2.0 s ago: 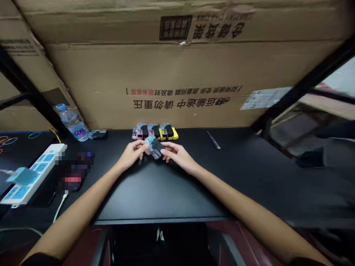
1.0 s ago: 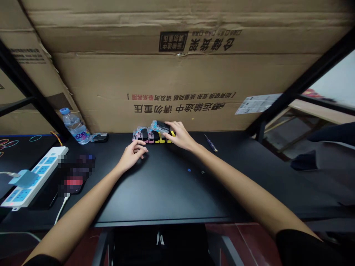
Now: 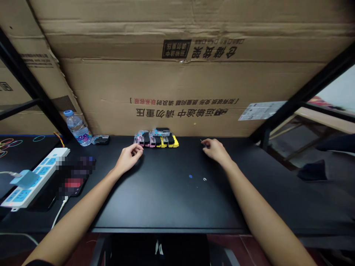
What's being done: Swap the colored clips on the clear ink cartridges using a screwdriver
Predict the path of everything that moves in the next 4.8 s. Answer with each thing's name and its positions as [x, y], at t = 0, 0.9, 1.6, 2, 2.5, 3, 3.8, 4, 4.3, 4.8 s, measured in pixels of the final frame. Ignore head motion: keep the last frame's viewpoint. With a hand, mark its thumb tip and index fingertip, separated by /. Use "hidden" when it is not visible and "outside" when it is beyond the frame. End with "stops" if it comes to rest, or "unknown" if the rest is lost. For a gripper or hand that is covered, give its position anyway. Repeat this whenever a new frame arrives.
left hand: [142, 152]/[143, 152] [151, 160]/[152, 143] [152, 159]/[154, 144] [137, 150]/[135, 147] [133, 150]/[130, 139] [136, 151]/[133, 138] [135, 151]/[131, 134] [135, 151]/[131, 140] stops
right hand: [204, 149]/[200, 144] [172, 153]/[172, 138] [171, 153]/[170, 138] [177, 150]/[181, 137] [177, 150]/[178, 138] [178, 151]/[178, 136] [185, 145]/[187, 133] [182, 148]/[184, 136] stops

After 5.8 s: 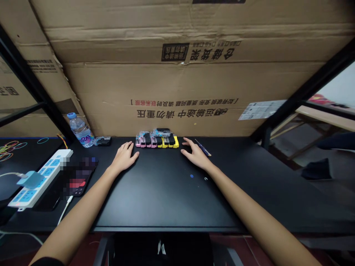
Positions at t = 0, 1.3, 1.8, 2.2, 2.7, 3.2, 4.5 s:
right hand: [182, 150]/[182, 138] [182, 151]/[180, 145] [182, 151]/[180, 145] [182, 150]/[179, 145] [182, 151]/[179, 145] [182, 151]/[180, 145] [179, 150]/[177, 142]

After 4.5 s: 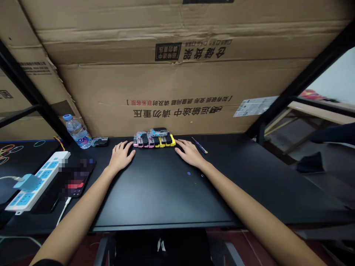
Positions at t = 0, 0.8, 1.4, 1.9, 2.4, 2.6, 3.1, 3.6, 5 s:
left hand: [134, 150]/[133, 142] [134, 151]/[133, 144] [134, 151]/[133, 144] [134, 150]/[132, 143] [100, 138]/[115, 129] [109, 135]/[121, 129] [135, 152]/[132, 143] [137, 153]/[138, 147] [139, 156]/[147, 149]
right hand: [177, 148]/[174, 140] [177, 148]/[175, 143] [176, 148]/[175, 143] [177, 148]/[175, 142] [201, 135]/[188, 129] [193, 135]/[184, 129] [178, 148]/[175, 143] [176, 150]/[172, 145] [163, 145]/[159, 139]

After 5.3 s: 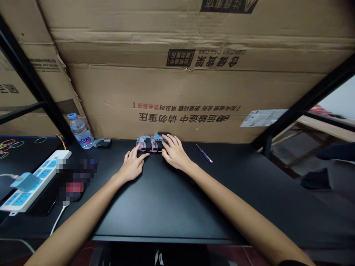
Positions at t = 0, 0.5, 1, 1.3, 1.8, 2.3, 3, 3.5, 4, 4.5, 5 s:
clear ink cartridge with blue and red parts: [160, 137] [163, 142] [159, 160] [161, 158] [162, 168] [151, 169] [153, 168] stops
black cartridge clip: [164, 134] [168, 145] [155, 162] [156, 165] [158, 181] [163, 173] [165, 175] [165, 174] stops
small purple screwdriver: [205, 154] [205, 154] [205, 154] [205, 154] [205, 154] [203, 151] [200, 146] [182, 154] [174, 160] stops
left hand: [141, 160]/[149, 154] [144, 156]/[144, 151] [157, 163]/[158, 155] [152, 156]/[154, 152] [157, 164]/[159, 158] [155, 178]/[150, 168] [162, 180]/[160, 169] [163, 180]/[160, 171] [162, 179]/[161, 169] stops
right hand: [163, 149]/[159, 142] [170, 157]/[163, 148] [162, 165]/[167, 158] [167, 159]/[168, 153] [165, 162]/[160, 158] [190, 149]/[192, 140] [200, 145]/[191, 141] [179, 152]/[173, 157] [169, 159]/[168, 161] [171, 157]/[170, 159] [167, 158]/[167, 161]

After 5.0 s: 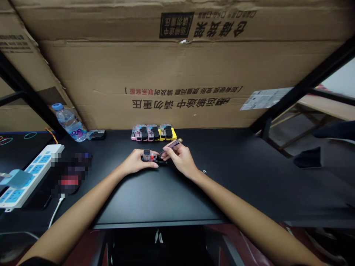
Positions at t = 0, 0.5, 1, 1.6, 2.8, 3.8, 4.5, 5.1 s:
small purple screwdriver: [170, 147] [171, 146] [182, 141] [169, 150] [167, 151] [182, 143] [164, 156] [168, 152]
left hand: [158, 167]/[158, 156] [158, 166]/[157, 152] [158, 166]/[158, 156] [157, 166]/[158, 157] [153, 158]/[155, 148] [153, 160]/[151, 147] [153, 156]/[153, 150] [154, 156]/[152, 151]
right hand: [163, 147]/[164, 150] [164, 144]/[166, 148] [176, 139]/[173, 143] [166, 148]/[164, 154] [159, 150]/[159, 153] [175, 141]/[170, 145] [159, 159]/[158, 160] [163, 154]/[160, 153]

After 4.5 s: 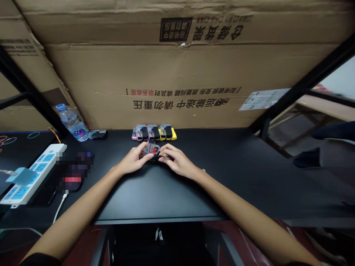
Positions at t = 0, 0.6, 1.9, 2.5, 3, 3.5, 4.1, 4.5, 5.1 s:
clear ink cartridge with blue and red parts: [150, 150] [151, 150] [142, 141] [125, 143] [124, 145] [118, 133] [116, 133] stops
black cartridge clip: [157, 158] [161, 158] [179, 149] [189, 137] stops
small purple screwdriver: [164, 154] [167, 151] [176, 146] [195, 134] [178, 141] [170, 140] [179, 147] [173, 156] [175, 150]
clear ink cartridge with black clip: [166, 132] [166, 132] [166, 132] [166, 132] [166, 132] [165, 131] [163, 138] [155, 155] [152, 158]
left hand: [154, 155]/[154, 150] [154, 155]/[153, 150] [144, 145]/[141, 134] [127, 142]/[123, 136] [128, 146]/[126, 145] [122, 140]/[120, 138] [120, 136]/[120, 131] [155, 156]/[155, 153] [157, 166]/[155, 156]
right hand: [159, 158]/[159, 159] [163, 153]/[160, 152] [171, 146]/[170, 147] [191, 133]/[190, 134] [176, 138]/[172, 132] [170, 139]/[167, 130] [170, 145]/[166, 138] [162, 158]/[159, 155] [167, 150]/[164, 150]

